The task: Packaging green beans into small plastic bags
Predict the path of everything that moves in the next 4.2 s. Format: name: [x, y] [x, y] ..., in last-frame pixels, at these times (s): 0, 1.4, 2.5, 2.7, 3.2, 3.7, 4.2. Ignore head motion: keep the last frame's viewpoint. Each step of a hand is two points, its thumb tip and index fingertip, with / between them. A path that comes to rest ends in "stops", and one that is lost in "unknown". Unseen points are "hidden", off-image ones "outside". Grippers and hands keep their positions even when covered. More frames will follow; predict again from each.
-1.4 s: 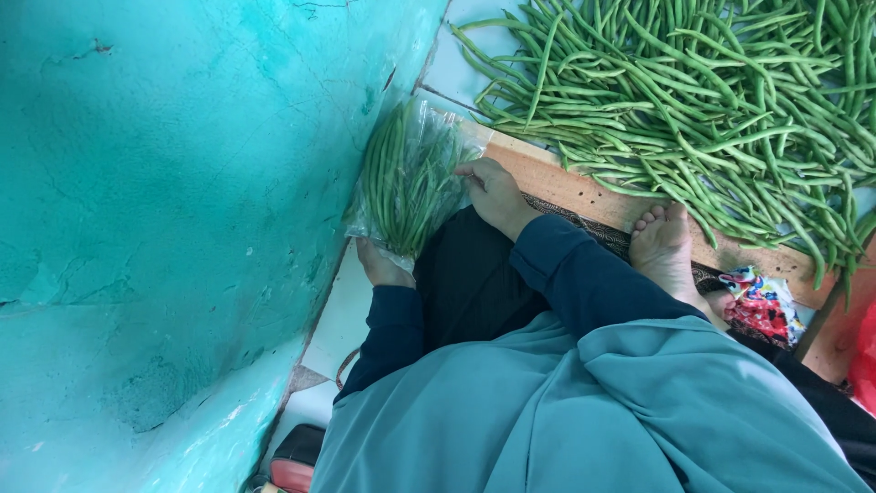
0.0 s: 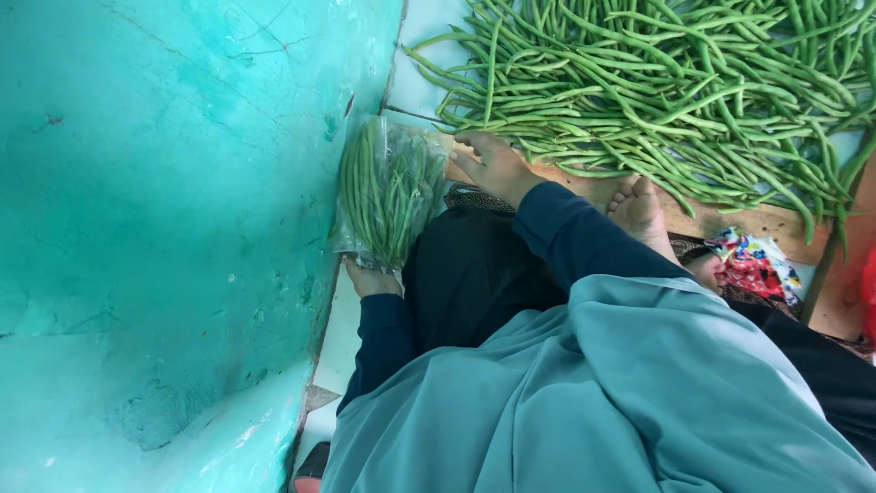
clear plastic bag filled with green beans: [389, 194] [394, 211] stops
left hand: [349, 250]/[355, 246] [419, 257]/[408, 229] outside outside outside outside [722, 332]/[720, 334]
right hand: [453, 155]/[457, 139] [531, 219]/[533, 195] outside outside outside outside outside

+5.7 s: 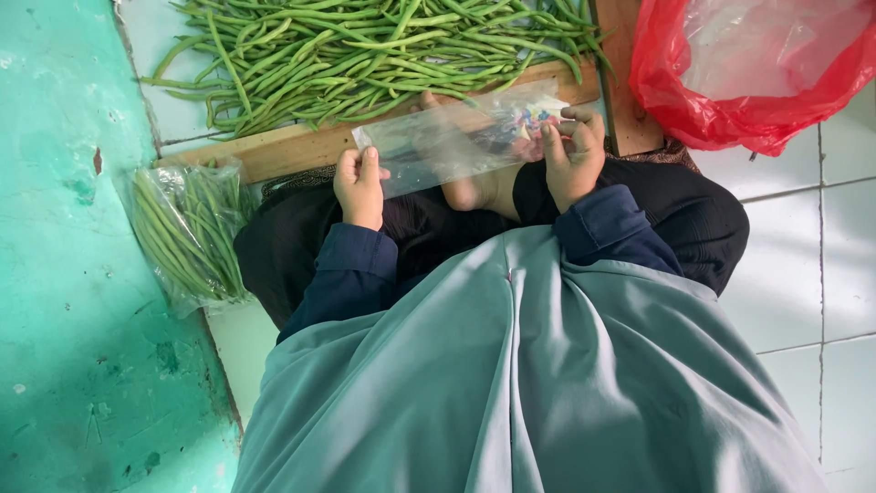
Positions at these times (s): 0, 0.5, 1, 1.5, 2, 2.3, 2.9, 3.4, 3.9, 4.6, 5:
small clear plastic bag: [458, 138] [426, 182] [430, 183] [375, 170] [340, 152] [358, 173] [375, 198] [374, 208] [404, 200] [414, 212] [378, 188]
green bean: hidden hidden hidden hidden hidden [448, 99] [443, 113] [450, 115] [553, 125] [417, 200] [396, 189]
left hand: [371, 150]/[375, 158] [480, 233]/[480, 212] [456, 216]/[444, 213] [347, 183]/[363, 164] [304, 182]/[320, 161] [326, 184]/[340, 159] [343, 205]/[358, 179] [340, 219]/[353, 190] [372, 206]/[386, 175] [382, 215]/[406, 190] [367, 197]/[394, 171]
right hand: [549, 122]/[554, 131] [473, 211]/[473, 203] [450, 228]/[453, 227] [482, 179]/[481, 156] [478, 114]/[491, 109] [483, 105]/[489, 104] [500, 128]/[504, 119] [485, 129]/[492, 128] [626, 156]/[632, 145] [482, 185]/[480, 161] [511, 97]/[513, 90]

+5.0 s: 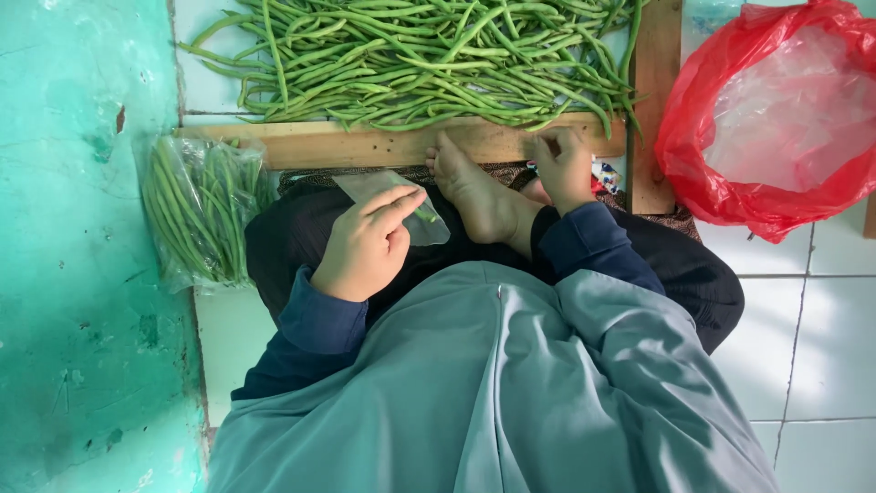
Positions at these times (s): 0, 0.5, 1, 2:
small clear plastic bag: [408, 210] [429, 212] [422, 201] [440, 207]
green bean: hidden [490, 112] [477, 130] [465, 236]
left hand: [394, 216]/[427, 196] [407, 210]/[439, 191] [384, 189]/[419, 164] [411, 202]/[435, 170]
right hand: [539, 138]/[542, 132] [530, 125]/[526, 115] [518, 151]/[524, 145] [525, 292]/[512, 282]

